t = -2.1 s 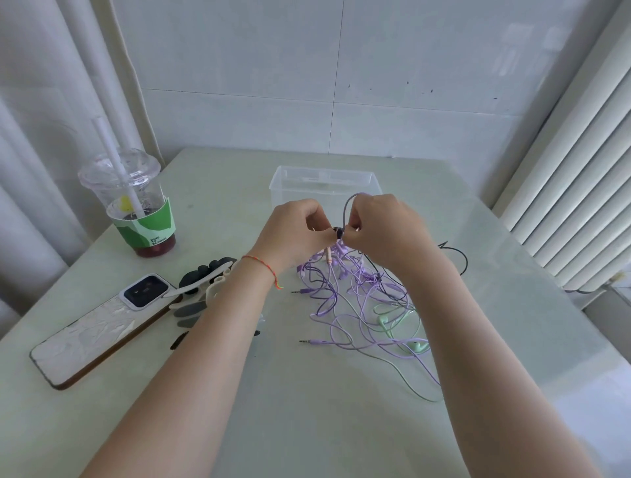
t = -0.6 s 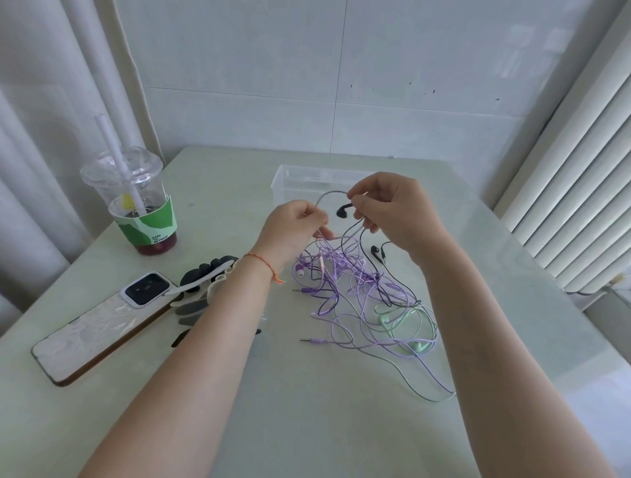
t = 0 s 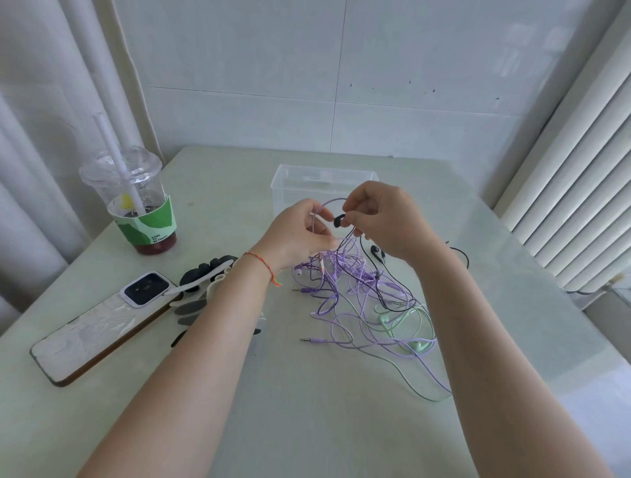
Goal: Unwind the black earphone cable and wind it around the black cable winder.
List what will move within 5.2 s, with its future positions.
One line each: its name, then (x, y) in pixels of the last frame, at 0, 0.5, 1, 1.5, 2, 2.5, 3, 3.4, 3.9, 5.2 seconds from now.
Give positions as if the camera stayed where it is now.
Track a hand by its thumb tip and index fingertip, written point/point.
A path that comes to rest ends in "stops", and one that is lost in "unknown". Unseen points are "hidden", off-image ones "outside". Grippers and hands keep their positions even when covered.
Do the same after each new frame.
black earphones: (363, 235) (379, 267) (375, 223) (390, 237) (405, 251) (378, 244) (414, 237) (378, 227) (391, 233) (379, 199)
left hand: (335, 243)/(330, 222) (320, 215)/(319, 210) (288, 229)/(298, 225) (293, 210)/(296, 185) (369, 228)/(368, 246) (361, 257)/(377, 263) (376, 217)/(386, 236) (346, 195)/(359, 202) (359, 220)/(356, 230) (309, 194)/(319, 192)
right hand: (354, 216)/(347, 210) (324, 258)/(347, 251) (372, 166)/(366, 188) (385, 172)/(393, 196) (377, 226)/(389, 243) (379, 259)/(380, 274) (421, 207)/(424, 196) (355, 225)/(360, 233) (382, 201)/(379, 210) (401, 213)/(409, 215)

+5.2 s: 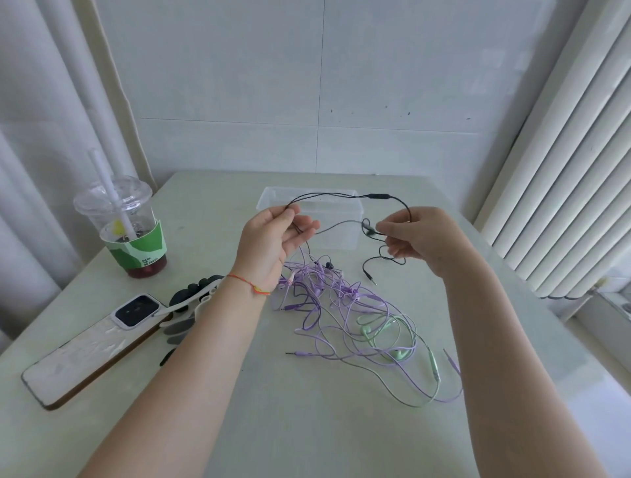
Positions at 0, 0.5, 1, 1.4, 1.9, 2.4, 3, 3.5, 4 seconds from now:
black earphones: (355, 217) (353, 237) (364, 255) (352, 241) (365, 230) (358, 249) (365, 243) (326, 266) (342, 255)
left hand: (290, 214)/(299, 212) (296, 215)/(304, 214) (324, 236)/(331, 237) (327, 249)/(335, 238) (310, 216)/(323, 208) (340, 217)/(355, 225) (324, 238)/(328, 255) (329, 233)/(334, 251) (340, 237)/(354, 247)
right hand: (377, 229)/(384, 230) (421, 251)/(411, 247) (384, 224)/(361, 215) (350, 232)/(349, 244) (370, 177)/(357, 188) (368, 197)/(357, 206) (412, 204)/(411, 193) (341, 235)/(328, 232) (351, 211)/(351, 216)

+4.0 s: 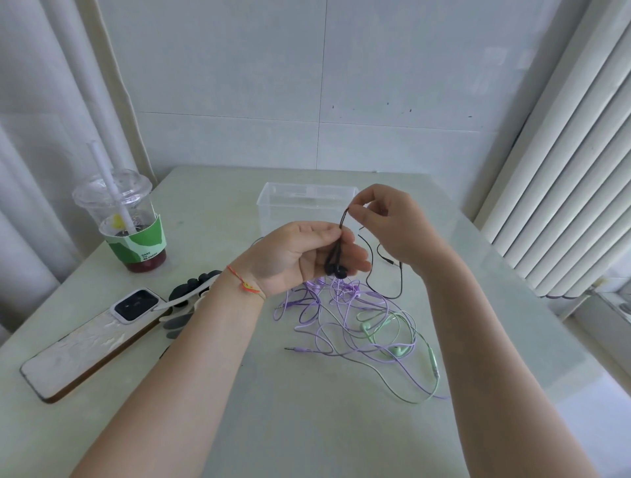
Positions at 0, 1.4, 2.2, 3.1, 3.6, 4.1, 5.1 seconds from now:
black earphones: (343, 251) (326, 246) (322, 224) (324, 252) (332, 251) (314, 221) (318, 223)
left hand: (341, 233)/(355, 243) (319, 231)/(333, 233) (316, 211)/(326, 194) (332, 239)/(345, 247) (338, 233)/(355, 240) (308, 210)/(321, 194) (309, 202)/(326, 195)
right hand: (353, 207)/(352, 212) (346, 218)/(344, 225) (326, 235)/(330, 254) (341, 224)/(339, 226) (357, 212)/(345, 210) (320, 250)/(333, 271) (317, 247)/(331, 270)

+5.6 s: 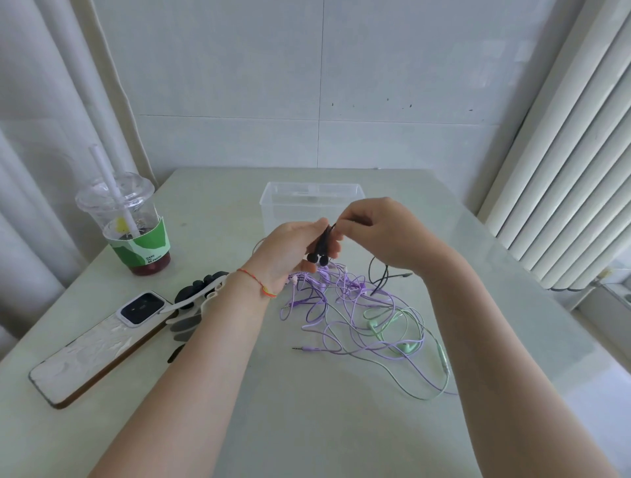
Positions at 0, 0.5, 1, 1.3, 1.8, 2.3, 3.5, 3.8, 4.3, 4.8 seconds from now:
black earphones: (322, 246) (330, 224) (316, 232) (328, 256) (322, 220) (319, 238) (289, 227) (304, 213) (325, 251) (324, 221)
left hand: (327, 218)/(344, 238) (322, 204)/(345, 201) (316, 213)/(331, 212) (336, 224)/(352, 246) (314, 200)/(337, 195) (326, 222)/(334, 228) (279, 212)/(292, 210) (289, 192)/(309, 184) (332, 228)/(348, 245) (316, 204)/(322, 212)
right hand: (340, 225)/(338, 237) (337, 223)/(342, 241) (326, 243)/(323, 253) (332, 221)/(348, 231) (331, 232)/(344, 250) (331, 242)/(336, 255) (376, 242)/(374, 246) (350, 259)/(347, 263) (350, 227)/(343, 234) (343, 212)/(324, 205)

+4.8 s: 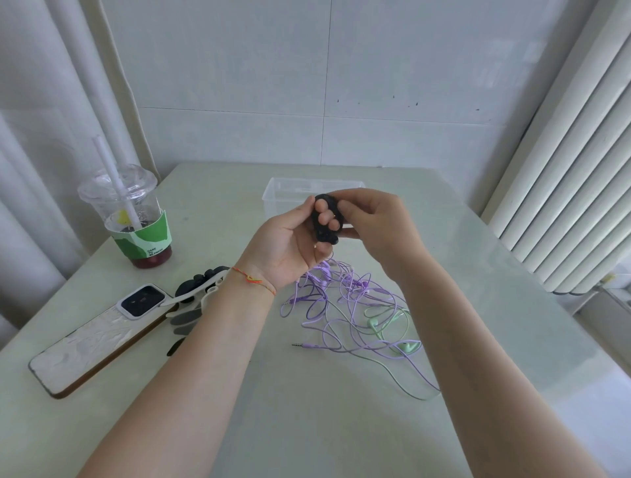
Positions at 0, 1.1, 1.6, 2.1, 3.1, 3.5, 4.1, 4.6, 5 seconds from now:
black earphones: (326, 218) (325, 241) (282, 248) (252, 304) (284, 290) (305, 277) (327, 276) (324, 265) (342, 233)
small bunch of black cable ties: (179, 347) (179, 347) (179, 347) (179, 347) (179, 347) (179, 347) (254, 382) (248, 254) (258, 275)
bundle of white, grey and black cable ties: (198, 296) (198, 296) (198, 296) (208, 297) (230, 285) (236, 285) (236, 259) stops
white cable tie strap: hidden hidden hidden hidden hidden hidden hidden (235, 224) (285, 208)
left hand: (319, 200)/(325, 209) (315, 215)/(322, 237) (263, 219)/(271, 229) (244, 284)/(243, 255) (266, 321)/(254, 310) (261, 298)/(260, 287) (293, 370)/(248, 353) (277, 257)/(249, 256) (286, 222)/(296, 186)
right hand: (346, 209)/(327, 201) (325, 221)/(313, 218) (285, 227)/(275, 224) (236, 287)/(226, 295) (271, 274)/(258, 280) (294, 259)/(280, 263) (320, 256)/(306, 257) (318, 247)/(305, 247) (338, 213)/(327, 213)

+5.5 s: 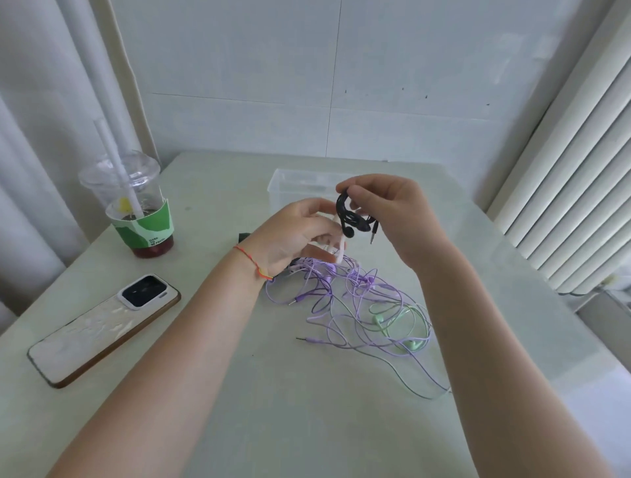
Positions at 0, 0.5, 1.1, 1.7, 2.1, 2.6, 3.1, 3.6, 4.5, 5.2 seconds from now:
black earphones: (355, 217) (344, 230) (337, 239) (341, 238) (337, 233) (330, 227) (322, 226) (324, 214) (317, 211) (308, 213)
white cable tie strap: (328, 243) (320, 249) (317, 245) (319, 224) (328, 212) (323, 219) (316, 221) (318, 211) (313, 205) (309, 207)
left hand: (338, 232)/(347, 221) (334, 215)/(341, 229) (326, 217)/(341, 220) (321, 214)/(327, 226) (319, 204)/(327, 215) (317, 198)/(327, 207) (308, 193)/(319, 202) (300, 190)/(311, 208) (293, 194)/(310, 201) (287, 192)/(301, 203)
right hand: (352, 191)/(340, 191) (342, 208)/(330, 207) (335, 219)/(328, 214) (341, 221)/(329, 220) (339, 218)/(330, 214) (334, 227)/(322, 209) (328, 233)/(325, 241) (334, 221)/(327, 224) (328, 218)/(319, 216) (326, 221)/(327, 218)

